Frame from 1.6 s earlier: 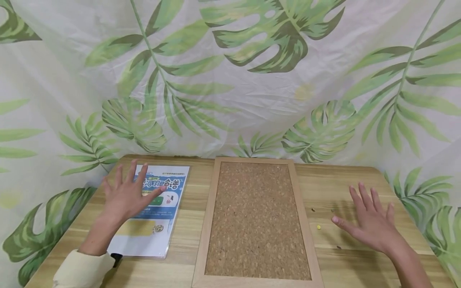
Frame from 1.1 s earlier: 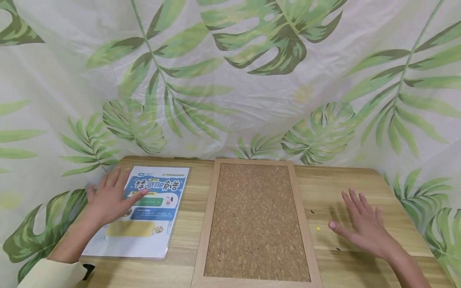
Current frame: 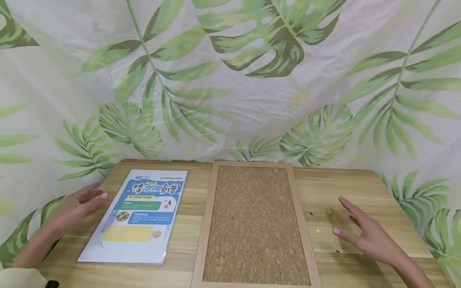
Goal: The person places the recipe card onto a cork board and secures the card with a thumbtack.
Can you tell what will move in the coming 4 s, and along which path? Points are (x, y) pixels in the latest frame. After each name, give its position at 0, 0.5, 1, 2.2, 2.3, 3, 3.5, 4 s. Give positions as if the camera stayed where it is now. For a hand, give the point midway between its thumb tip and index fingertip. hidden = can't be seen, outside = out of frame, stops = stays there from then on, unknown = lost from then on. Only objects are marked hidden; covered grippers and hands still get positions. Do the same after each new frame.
left hand: (96, 188) (90, 191) (98, 197) (106, 203) stops
right hand: (325, 211) (323, 215) (318, 219) (305, 228) stops

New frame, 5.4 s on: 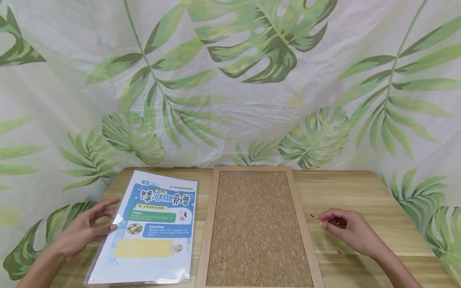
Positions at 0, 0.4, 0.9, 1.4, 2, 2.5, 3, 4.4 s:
laminated recipe card: (151, 223) (149, 226) (154, 222) (164, 212) (197, 212) (215, 210) (232, 213) (255, 220)
yellow thumbtack: (321, 222) (319, 222) (320, 222) (318, 220) (313, 217) (307, 212) (297, 209) (277, 203)
left hand: (113, 210) (111, 211) (117, 210) (123, 203) (155, 201) (175, 199) (191, 200) (212, 210)
right hand: (310, 221) (308, 219) (309, 219) (307, 218) (303, 215) (296, 210) (288, 207) (268, 202)

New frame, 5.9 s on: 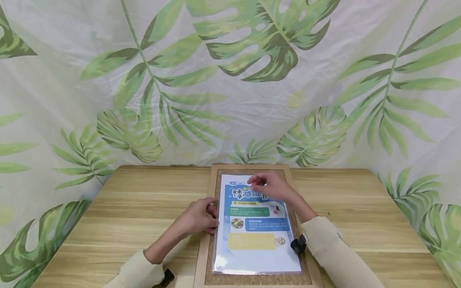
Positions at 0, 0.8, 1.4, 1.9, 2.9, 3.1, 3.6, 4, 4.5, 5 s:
right hand: (242, 185) (232, 182) (226, 181) (222, 181) (216, 176) stops

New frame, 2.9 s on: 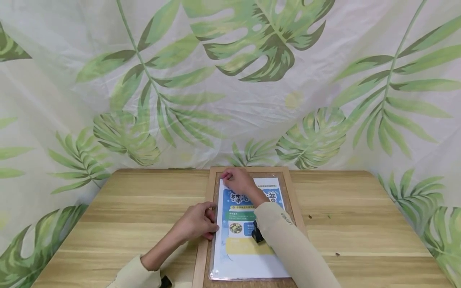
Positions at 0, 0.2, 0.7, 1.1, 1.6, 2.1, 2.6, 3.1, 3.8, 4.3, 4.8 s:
right hand: (215, 178) (214, 178) (214, 176) (214, 176) (214, 176) (214, 175) (214, 175) (214, 175) (218, 174) (232, 176) (249, 186)

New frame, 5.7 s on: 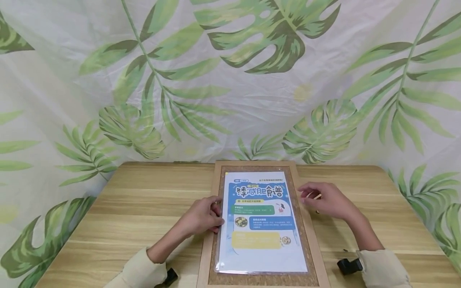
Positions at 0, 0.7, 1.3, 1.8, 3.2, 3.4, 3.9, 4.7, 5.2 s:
right hand: (290, 194) (315, 199) (326, 211) (324, 213) (314, 200) (309, 197) (297, 190) (281, 181) (278, 179)

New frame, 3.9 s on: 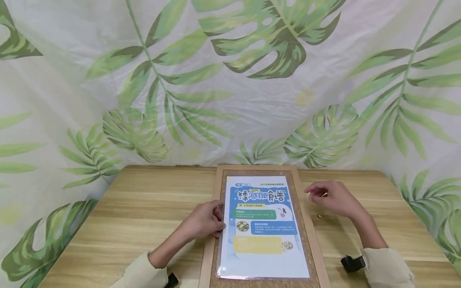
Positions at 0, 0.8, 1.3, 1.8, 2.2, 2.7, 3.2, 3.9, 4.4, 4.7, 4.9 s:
right hand: (299, 194) (283, 185) (280, 183) (277, 180) (275, 178) (274, 175) stops

